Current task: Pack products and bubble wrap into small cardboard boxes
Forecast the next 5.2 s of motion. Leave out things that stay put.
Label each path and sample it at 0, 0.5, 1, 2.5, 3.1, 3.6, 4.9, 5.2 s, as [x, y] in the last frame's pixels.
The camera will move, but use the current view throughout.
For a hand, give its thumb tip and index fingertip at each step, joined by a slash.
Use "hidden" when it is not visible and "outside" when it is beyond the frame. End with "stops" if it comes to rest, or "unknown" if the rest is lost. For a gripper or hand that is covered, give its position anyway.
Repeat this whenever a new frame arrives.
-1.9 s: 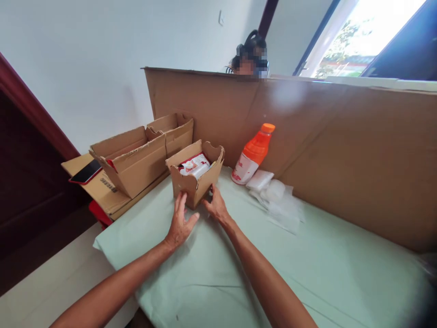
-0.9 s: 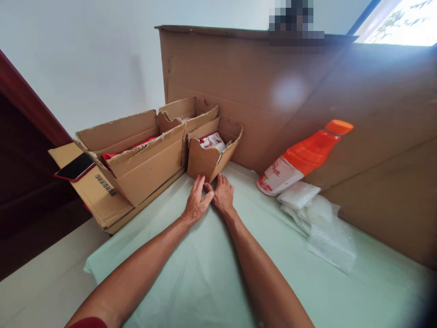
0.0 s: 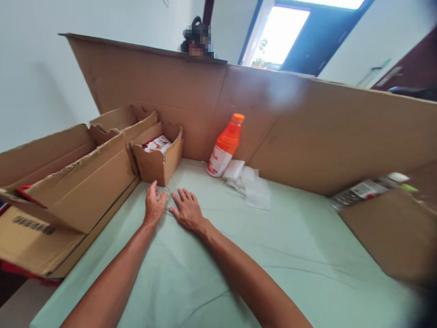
small cardboard box with purple and white packs: [389, 232] [389, 232] [389, 232] [389, 232] [389, 232] [410, 244] [370, 320] [254, 228]
left hand: [164, 191]/[157, 180] [186, 211]/[182, 201] [224, 277]/[221, 250] [238, 310]/[233, 276] [236, 308]/[232, 277] [236, 310]/[235, 280] [331, 326]/[307, 272] [248, 255]/[235, 235]
right hand: [170, 208]/[172, 194] [192, 314]/[189, 273] outside outside outside outside outside [314, 282]/[301, 264]

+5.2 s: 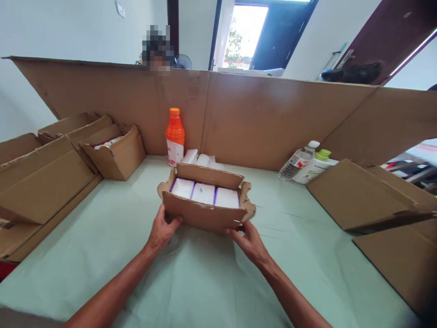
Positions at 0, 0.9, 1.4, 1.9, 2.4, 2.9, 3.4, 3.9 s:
small cardboard box with purple and white packs: [205, 202] [183, 194] [181, 191] [183, 189] [196, 183] stops
long bubble wrap strip: hidden [205, 159] [244, 208] [244, 208] [237, 207] [223, 245] [222, 250] [224, 258]
left hand: [180, 216]/[175, 204] [167, 208]/[159, 202] [163, 208]/[158, 205] [163, 210]/[156, 200] [171, 211]/[164, 194] [164, 211]/[156, 196] [203, 312]/[218, 285] [167, 273]/[186, 273]
right hand: [227, 226]/[227, 218] [207, 159]/[204, 158] [276, 203]/[274, 201] [216, 209]/[215, 194] [245, 201]/[243, 199] [232, 250]/[227, 243] [243, 212]/[243, 207] [271, 242]/[271, 241]

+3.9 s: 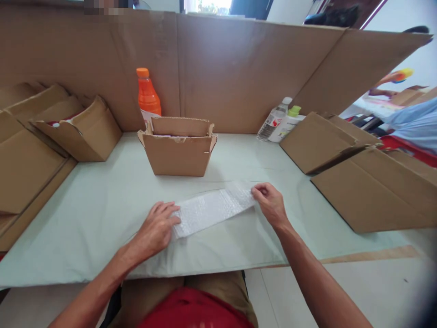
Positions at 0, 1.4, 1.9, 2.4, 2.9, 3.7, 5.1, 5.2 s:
long bubble wrap strip: [213, 209] [191, 219] [189, 219] [190, 219] [187, 219] [192, 200] [178, 132] [178, 132]
left hand: [165, 228]/[181, 225] [179, 218]/[182, 205] [187, 229]/[191, 216] [186, 229]/[190, 216] [163, 223]/[158, 210] [167, 203]/[175, 202] [146, 127]/[148, 126] [138, 143]/[133, 133]
right hand: [251, 188]/[251, 189] [203, 224]/[198, 221] [212, 215]/[208, 210] [208, 217]/[201, 212] [207, 213]/[207, 201] [217, 201]/[209, 196] [225, 125]/[221, 132] [225, 140]/[223, 140]

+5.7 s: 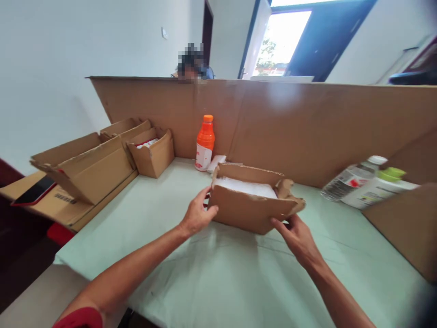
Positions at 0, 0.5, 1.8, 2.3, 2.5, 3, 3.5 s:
small cardboard box with purple and white packs: [249, 200] [128, 196] [119, 182] stops
small cardboard box with white product carton: outside outside outside outside outside [334, 315] [265, 276]
left hand: [214, 206]/[211, 186] [117, 239]/[100, 222] [187, 250]/[187, 233] outside outside [211, 306]/[215, 277] [202, 295]/[203, 261]
right hand: [267, 214]/[269, 209] [162, 196]/[162, 184] unknown

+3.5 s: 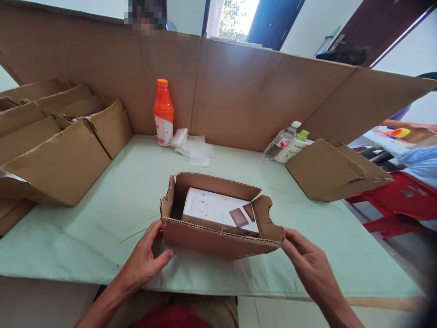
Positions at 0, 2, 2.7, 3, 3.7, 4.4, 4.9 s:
small cardboard box with white product carton: [218, 219] [196, 185] [184, 181] [155, 167] [173, 173] [177, 173] [173, 169]
small bubble wrap sheet: hidden hidden hidden hidden [207, 144] [210, 127] [219, 182]
left hand: [169, 247]/[169, 222] [168, 208]/[162, 173] [159, 199]/[155, 180] [141, 185]/[134, 175] [151, 192]/[147, 184] [153, 191]/[150, 181] [149, 189]/[147, 183]
right hand: [275, 235]/[268, 231] [202, 169]/[206, 174] [210, 201]/[209, 189] [190, 194]/[190, 173] [205, 148]/[199, 147] [220, 126]/[217, 123] [225, 203]/[216, 198]

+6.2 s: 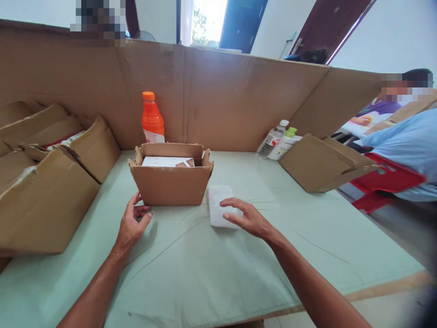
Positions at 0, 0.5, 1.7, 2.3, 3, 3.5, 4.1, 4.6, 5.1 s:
small cardboard box with white product carton: [171, 176] [176, 176] [179, 180] [179, 180] [179, 180] [179, 180] [179, 180] [181, 182] [178, 178]
small bubble wrap sheet: [222, 206] [224, 221] [225, 248] [228, 271] [227, 275] [226, 251] [216, 250] [211, 152] [203, 159]
left hand: [151, 211]/[140, 192] [152, 213]/[141, 191] [210, 260]/[208, 232] [212, 282]/[219, 256] [212, 274]/[210, 238] [223, 272]/[215, 242] [204, 262]/[209, 246] [162, 179]/[168, 166] [163, 182]/[171, 174]
right hand: [223, 216]/[219, 208] [207, 198]/[202, 185] [248, 263]/[242, 250] [233, 279]/[221, 273] [232, 273]/[229, 266] [226, 256]/[224, 249] [222, 254]/[219, 249] [212, 146]/[214, 146] [198, 162]/[203, 155]

